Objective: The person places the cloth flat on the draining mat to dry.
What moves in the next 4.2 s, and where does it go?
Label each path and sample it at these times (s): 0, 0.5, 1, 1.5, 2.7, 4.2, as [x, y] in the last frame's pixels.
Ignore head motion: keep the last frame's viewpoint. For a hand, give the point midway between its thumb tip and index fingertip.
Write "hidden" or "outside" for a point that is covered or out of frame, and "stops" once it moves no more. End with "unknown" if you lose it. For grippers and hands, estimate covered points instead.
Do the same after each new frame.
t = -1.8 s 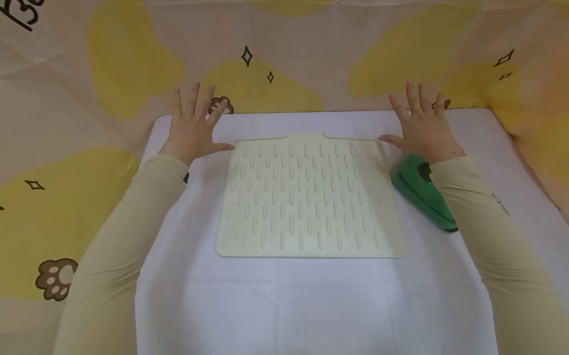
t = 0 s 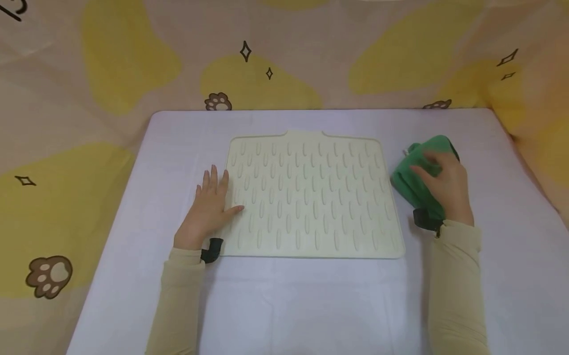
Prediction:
green cloth with dark trim: [426, 177] [426, 178] [425, 179] [426, 178] [410, 176] [384, 174]
right hand: [416, 161] [413, 173] [407, 178] [415, 174] [406, 170] [382, 167]

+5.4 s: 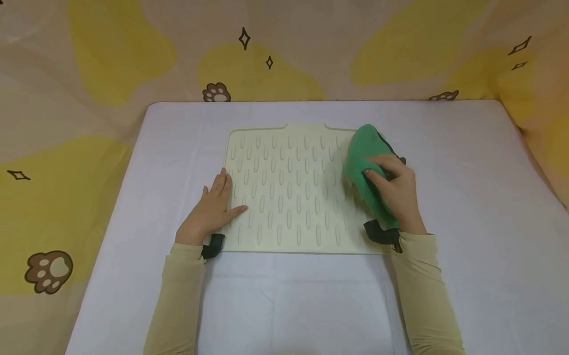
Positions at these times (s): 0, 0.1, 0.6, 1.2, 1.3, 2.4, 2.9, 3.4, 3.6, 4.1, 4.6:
green cloth with dark trim: [370, 173] [367, 173] [354, 176] [341, 179] [341, 179] [323, 179] [308, 180] [295, 177] [295, 169] [288, 188] [286, 188]
right hand: [362, 166] [361, 166] [345, 170] [329, 177] [329, 177] [311, 176] [297, 176] [292, 161] [298, 152] [290, 184] [285, 190]

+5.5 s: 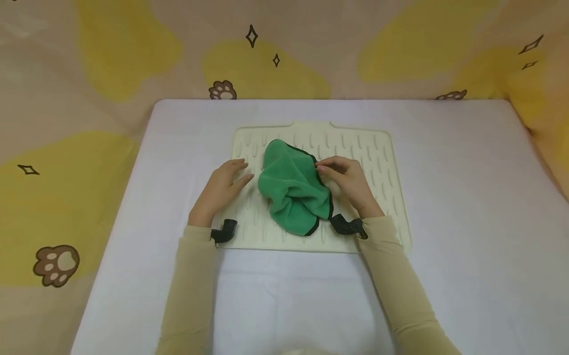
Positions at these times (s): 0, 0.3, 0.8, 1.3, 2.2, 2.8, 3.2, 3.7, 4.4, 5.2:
green cloth with dark trim: [293, 186] [293, 186] [294, 187] [293, 188] [295, 186] [301, 187] [304, 188] [311, 187] [313, 186] [317, 183]
left hand: [247, 169] [255, 157] [260, 160] [264, 162] [266, 161] [265, 162] [266, 165] [275, 171] stops
right hand: [315, 166] [317, 164] [315, 168] [313, 169] [318, 166] [333, 162] [340, 161] [350, 159] [344, 164] [361, 157]

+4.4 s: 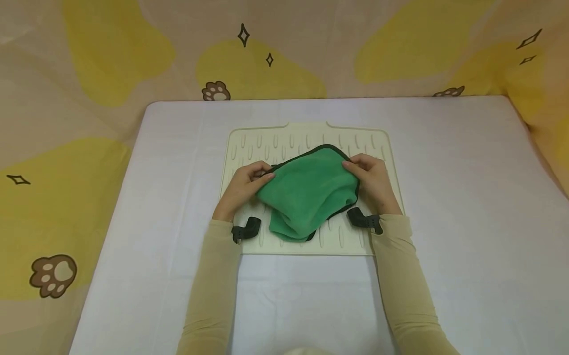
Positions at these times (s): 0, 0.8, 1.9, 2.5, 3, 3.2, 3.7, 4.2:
left hand: [271, 175] [268, 176] [263, 174] [261, 173] [264, 184] [260, 180] [245, 160] [258, 182]
right hand: [340, 164] [357, 158] [368, 155] [367, 156] [369, 155] [370, 155] [367, 156] [365, 159]

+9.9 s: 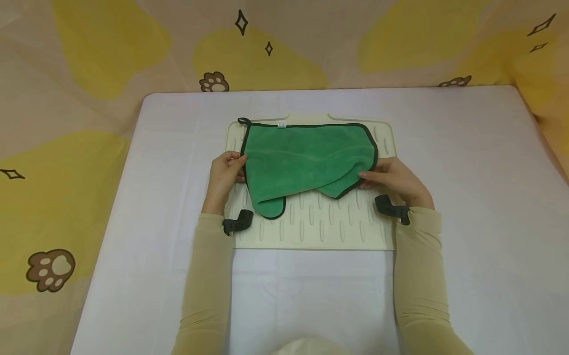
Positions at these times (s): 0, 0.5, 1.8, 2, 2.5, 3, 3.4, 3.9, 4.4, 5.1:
green cloth with dark trim: [307, 161] [308, 161] [309, 162] [310, 163] [310, 164] [311, 164] [311, 168] [311, 169] [311, 170] [311, 178]
left hand: [242, 157] [242, 157] [244, 160] [248, 171] [256, 197] [246, 191] [237, 182] [246, 198] [246, 206] [237, 221]
right hand: [357, 178] [359, 176] [372, 164] [369, 173] [363, 197] [373, 190] [387, 184] [373, 187] [372, 195] [387, 216]

